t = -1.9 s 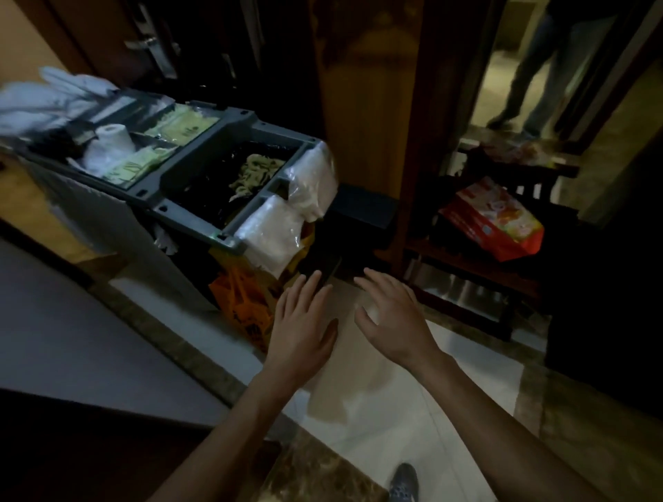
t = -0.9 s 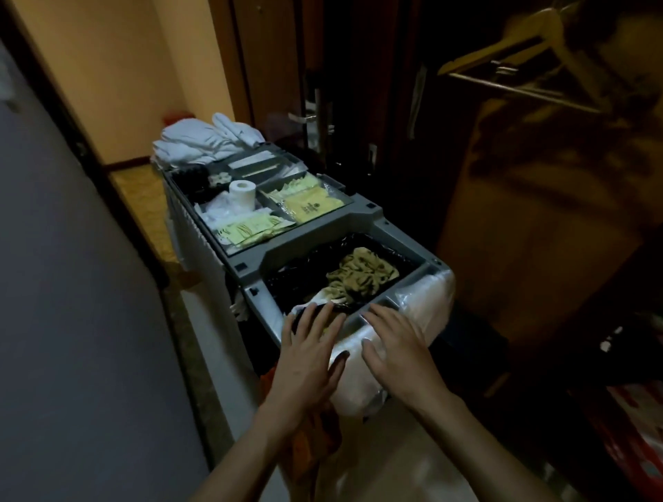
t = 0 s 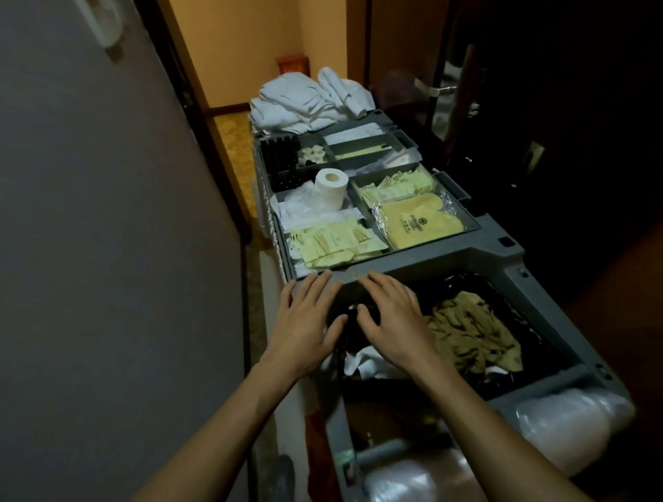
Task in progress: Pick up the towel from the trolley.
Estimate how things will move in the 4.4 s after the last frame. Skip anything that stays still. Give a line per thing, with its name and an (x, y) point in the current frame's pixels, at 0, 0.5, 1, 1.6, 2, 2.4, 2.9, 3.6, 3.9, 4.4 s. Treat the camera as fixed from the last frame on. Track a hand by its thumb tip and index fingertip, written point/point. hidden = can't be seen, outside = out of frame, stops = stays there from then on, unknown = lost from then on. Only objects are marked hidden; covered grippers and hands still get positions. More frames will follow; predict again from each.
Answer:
small round white soap: hidden hidden hidden hidden hidden hidden hidden hidden (319, 153) (328, 138)
left hand: (341, 309)/(335, 274) (300, 238)/(304, 218) (296, 218)/(304, 198) (297, 170)/(304, 156) (290, 147)/(297, 135) (289, 145)/(297, 135) (304, 142)/(308, 144) (319, 158)/(323, 160) (317, 154)/(321, 152) (328, 141)/(335, 133)
right hand: (359, 302)/(360, 275) (319, 239)/(328, 220) (325, 213)/(336, 193) (318, 167)/(326, 152) (302, 146)/(312, 134) (303, 139)/(312, 126) (313, 136)/(323, 125) (323, 142)/(335, 133) (324, 142)/(336, 131) (338, 139)/(351, 128)

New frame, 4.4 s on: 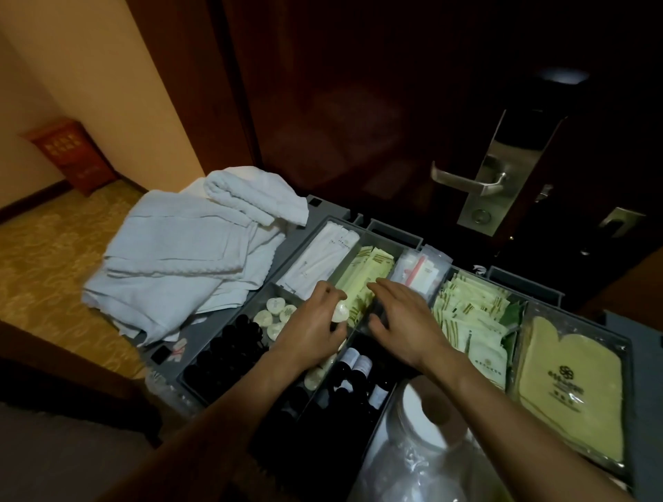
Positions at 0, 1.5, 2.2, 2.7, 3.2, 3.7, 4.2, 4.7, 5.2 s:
small round white soap: (340, 312) (393, 279) (386, 301) (416, 362) (459, 406) (488, 415) outside outside outside
translucent amenity packet with pink stripe: (422, 273) (408, 262) (420, 286) (443, 343) (480, 391) (512, 417) outside outside outside
left hand: (346, 319)/(345, 295) (401, 283)/(400, 266) (390, 313)/(393, 289) (426, 375)/(419, 340) (475, 419)/(455, 372) (498, 431)/(488, 391) outside/(642, 499) outside outside
right hand: (371, 313)/(371, 278) (421, 281)/(414, 257) (419, 292)/(426, 285) (455, 343)/(453, 339) (492, 400)/(485, 373) (522, 420)/(514, 397) outside outside outside

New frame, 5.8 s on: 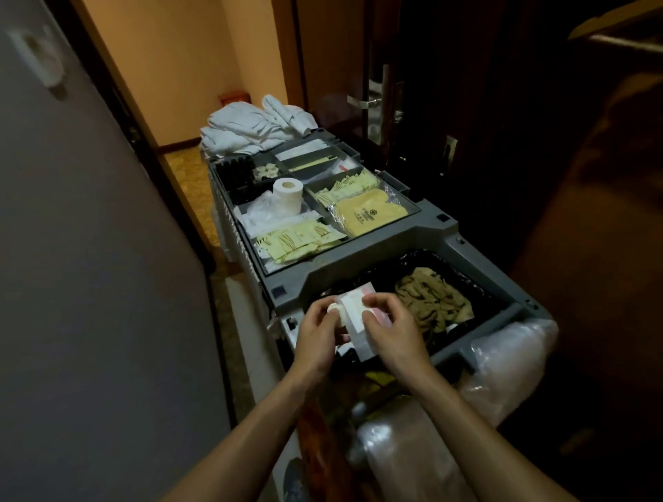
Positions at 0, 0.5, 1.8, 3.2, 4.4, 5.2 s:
small round white soap: (336, 313) hidden outside hidden hidden hidden
translucent amenity packet with pink stripe: (362, 317) (332, 399) hidden hidden hidden hidden
left hand: (332, 315)/(343, 304) (309, 387)/(316, 382) outside unknown
right hand: (367, 314)/(363, 303) (343, 396)/(338, 370) unknown

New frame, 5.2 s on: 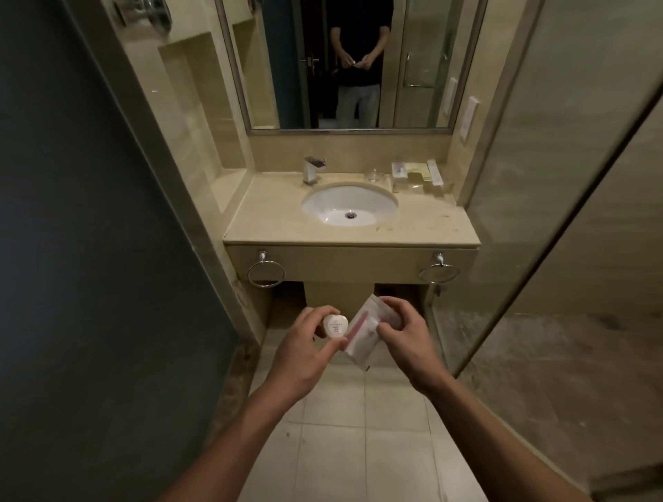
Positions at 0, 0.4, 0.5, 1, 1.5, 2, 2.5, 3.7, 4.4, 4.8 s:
small round white soap: (336, 326) (347, 259) (347, 239) (358, 187) (376, 165) (380, 152) (371, 155) (373, 171) stops
translucent amenity packet with pink stripe: (367, 329) (370, 264) (370, 244) (380, 192) (395, 163) (397, 153) (384, 156) (384, 163) (386, 163) (388, 154)
left hand: (346, 336)/(340, 310) (353, 263)/(349, 244) (353, 245)/(349, 229) (362, 190)/(360, 178) (381, 165)/(378, 158) (384, 152)/(382, 147) (374, 153)/(372, 150) (375, 170)/(373, 167) (376, 167)/(370, 165) (381, 152)/(382, 151)
right hand: (376, 321)/(378, 294) (380, 254)/(380, 235) (380, 238)/(376, 230) (381, 187)/(382, 175) (395, 162)/(393, 153) (398, 154)/(396, 144) (385, 157)/(384, 149) (385, 164)/(384, 157) (387, 164)/(386, 157) (390, 157)/(389, 149)

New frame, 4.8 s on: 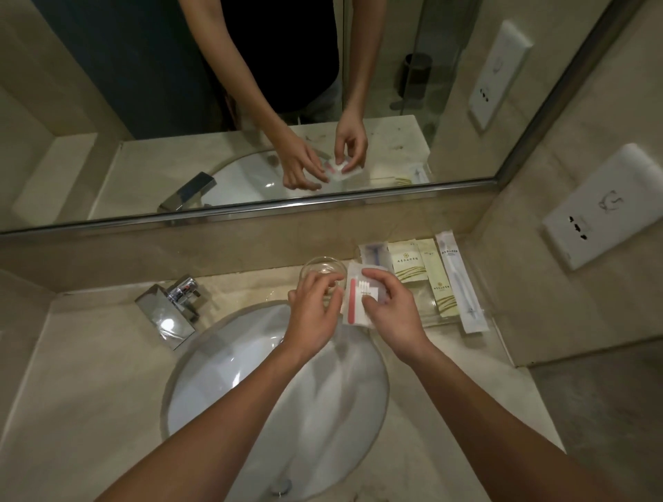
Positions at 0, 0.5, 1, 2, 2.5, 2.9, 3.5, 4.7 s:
translucent amenity packet with pink stripe: (363, 297) (397, 323) (426, 333) (431, 326) (426, 313) (421, 310) stops
left hand: (342, 291)/(345, 279) (391, 319)/(388, 300) (420, 325)/(425, 315) (417, 304)/(419, 297) (429, 324)/(428, 316) (424, 327)/(422, 322) (421, 323)/(424, 320) (415, 319)/(422, 310)
right hand: (368, 305)/(363, 277) (407, 318)/(405, 298) (438, 325)/(436, 312) (442, 302)/(446, 292) (430, 291)/(433, 285) (432, 292)/(426, 281) (449, 323)/(429, 299) (438, 316)/(421, 281)

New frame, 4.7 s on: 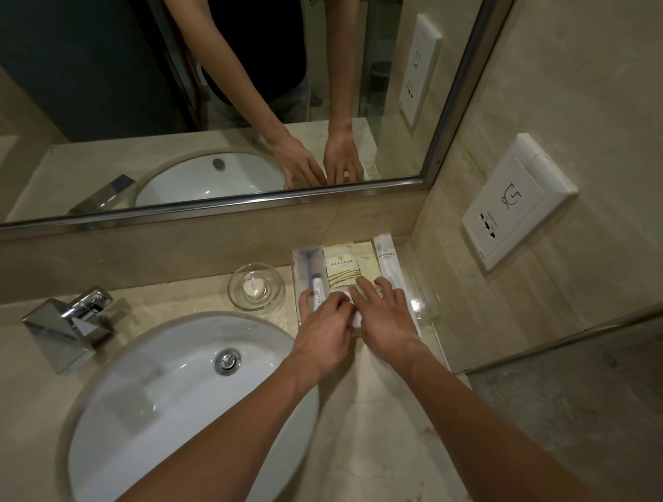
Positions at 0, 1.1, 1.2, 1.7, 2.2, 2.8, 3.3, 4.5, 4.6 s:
left hand: (341, 326)/(350, 316) (344, 324)/(349, 315) (345, 329)/(350, 311) (333, 347)/(333, 310) (303, 379)/(293, 321) (261, 435)/(250, 361) outside/(315, 416) unknown
right hand: (369, 321)/(353, 285) (371, 324)/(357, 289) (373, 326)/(361, 291) (364, 332)/(361, 299) (329, 358)/(330, 308) (304, 414)/(308, 347) outside/(397, 420) unknown

